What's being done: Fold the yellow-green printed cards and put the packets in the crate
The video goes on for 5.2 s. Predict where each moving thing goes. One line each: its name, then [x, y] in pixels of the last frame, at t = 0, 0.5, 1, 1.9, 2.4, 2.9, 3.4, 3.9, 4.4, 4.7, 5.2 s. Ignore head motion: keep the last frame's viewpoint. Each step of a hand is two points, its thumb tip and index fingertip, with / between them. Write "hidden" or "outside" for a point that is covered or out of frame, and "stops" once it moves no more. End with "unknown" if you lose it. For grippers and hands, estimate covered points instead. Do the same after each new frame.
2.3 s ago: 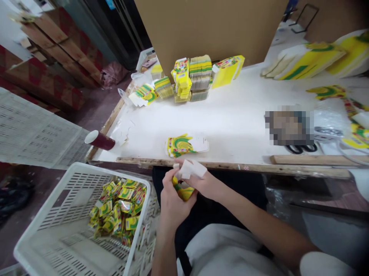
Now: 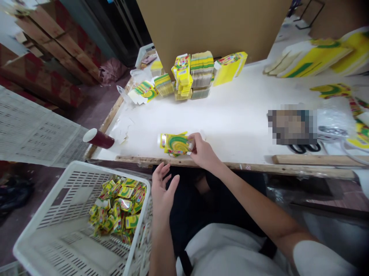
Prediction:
yellow-green printed card packet: [178, 143] [156, 193] [178, 164] [189, 187] [181, 176] [183, 183] [176, 177] [171, 178] hidden hidden hidden
yellow-green printed card packet: hidden [186, 145] [186, 145] [186, 145] [186, 145] [186, 145] [186, 145] [186, 145] [186, 145] [180, 142] [150, 186]
left hand: [176, 175]/[164, 163] [131, 193]/[153, 178] [161, 176]/[153, 166] [193, 189]/[183, 171] [185, 180]/[171, 165] [186, 186]/[176, 171] [181, 183]/[171, 168] [180, 183]/[169, 167] [142, 183]/[129, 177] [162, 178]/[155, 169] [135, 187]/[150, 164]
right hand: [193, 154]/[187, 141] [176, 212]/[170, 191] [195, 164]/[188, 164] [186, 180]/[175, 167] [186, 178]/[172, 165] [193, 183]/[179, 179] [187, 179]/[176, 178] [181, 179]/[173, 153] [192, 150]/[186, 146] [193, 149]/[187, 139] [173, 202]/[169, 181]

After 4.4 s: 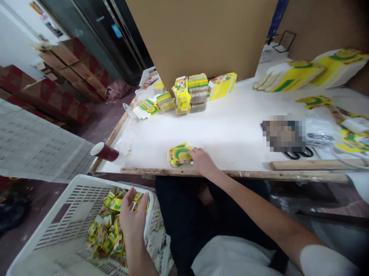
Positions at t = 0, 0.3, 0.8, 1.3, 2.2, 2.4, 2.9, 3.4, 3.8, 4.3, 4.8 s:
yellow-green printed card packet: [183, 155] [181, 152] [156, 192] [162, 191] [187, 189] [190, 193] [187, 181] [187, 184] [185, 186] [185, 185] hidden
left hand: [146, 193]/[133, 188] [165, 187]/[158, 179] [141, 195]/[154, 174] [138, 203]/[163, 184] [197, 195]/[183, 176] [197, 199]/[182, 176] [192, 192]/[178, 174] [191, 191]/[178, 174] [189, 196]/[182, 175] [188, 195]/[181, 174] unknown
right hand: [193, 159]/[187, 156] [194, 159]/[188, 149] [176, 210]/[172, 189] [176, 209]/[174, 192] [195, 188]/[197, 159] [187, 192]/[181, 174] [192, 181]/[183, 165] [194, 184]/[184, 163] [194, 190]/[180, 181] [191, 190]/[179, 169] [197, 160]/[190, 149]

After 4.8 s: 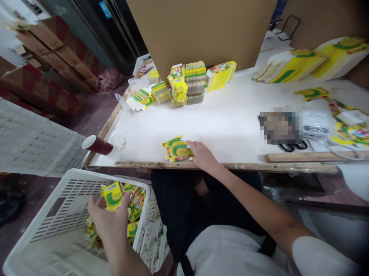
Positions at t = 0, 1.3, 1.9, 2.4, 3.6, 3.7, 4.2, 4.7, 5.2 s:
yellow-green printed card packet: [179, 150] [167, 185] [173, 176] [191, 188] [180, 181] [172, 182] hidden hidden hidden
right hand: [194, 153]/[187, 141] [178, 202]/[177, 186] [193, 174]/[185, 181] [186, 178]/[181, 163] [187, 189]/[179, 177] [182, 186]/[175, 161] [188, 147]/[181, 141] [189, 147]/[182, 143] [190, 146]/[184, 139]

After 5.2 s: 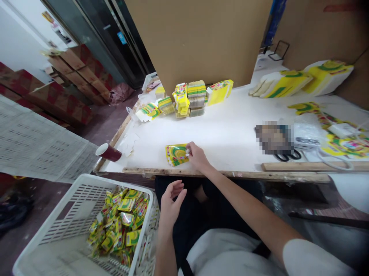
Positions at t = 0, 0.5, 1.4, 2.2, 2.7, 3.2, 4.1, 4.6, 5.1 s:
yellow-green printed card packet: [179, 153] [174, 193] [176, 212] [192, 210] [198, 219] [197, 209] [184, 205] [185, 207] [187, 209]
left hand: [185, 190]/[181, 182] [169, 191]/[170, 175] [159, 201]/[170, 198] [194, 213]/[181, 198] [208, 215]/[197, 191] [202, 204]/[184, 184] [194, 200]/[179, 184] [193, 203]/[184, 188] [193, 205]/[183, 185]
right hand: [191, 154]/[185, 148] [183, 192]/[184, 182] [184, 231]/[177, 208] [200, 191]/[190, 188] [201, 207]/[188, 210] [193, 195]/[185, 191] [191, 197]/[174, 187] [196, 204]/[181, 203] [199, 204]/[186, 206]

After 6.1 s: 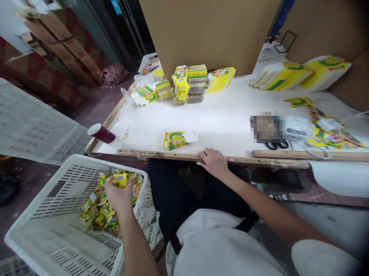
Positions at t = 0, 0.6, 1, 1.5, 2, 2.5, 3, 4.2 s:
yellow-green printed card packet: [179, 139] [179, 139] [179, 139] [179, 139] [179, 139] [174, 138] [158, 151] [155, 157]
left hand: [133, 178]/[114, 176] [132, 180]/[115, 179] [134, 180]/[116, 180] [136, 180]/[119, 177] [132, 179]/[114, 178] [131, 173]/[119, 174] [154, 152]/[154, 145] [162, 163]/[151, 148]
right hand: [203, 161]/[201, 155] [202, 161]/[201, 157] [201, 161]/[201, 157] [201, 161]/[201, 156] [194, 154]/[194, 145] [186, 141]/[181, 137] [172, 156]/[170, 144] [174, 160]/[168, 154]

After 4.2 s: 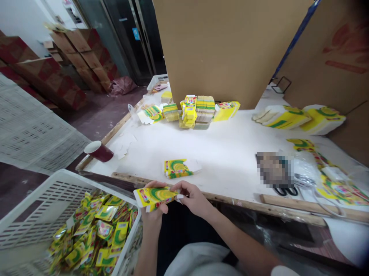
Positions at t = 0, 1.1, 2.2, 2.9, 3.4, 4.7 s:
yellow-green printed card packet: [157, 196] [173, 179] [166, 187] [108, 206] hidden hidden
yellow-green printed card packet: [179, 167] [179, 167] [179, 167] [177, 167] [156, 186] [167, 181]
left hand: [165, 209]/[154, 183] [174, 188]/[166, 172] [167, 196]/[161, 181] [126, 202]/[108, 197] [153, 184]/[155, 173] [173, 189]/[165, 175]
right hand: [177, 200]/[171, 192] [180, 172]/[180, 155] [176, 187]/[165, 182] [190, 172]/[182, 164] [167, 197]/[168, 176] [176, 179]/[177, 157]

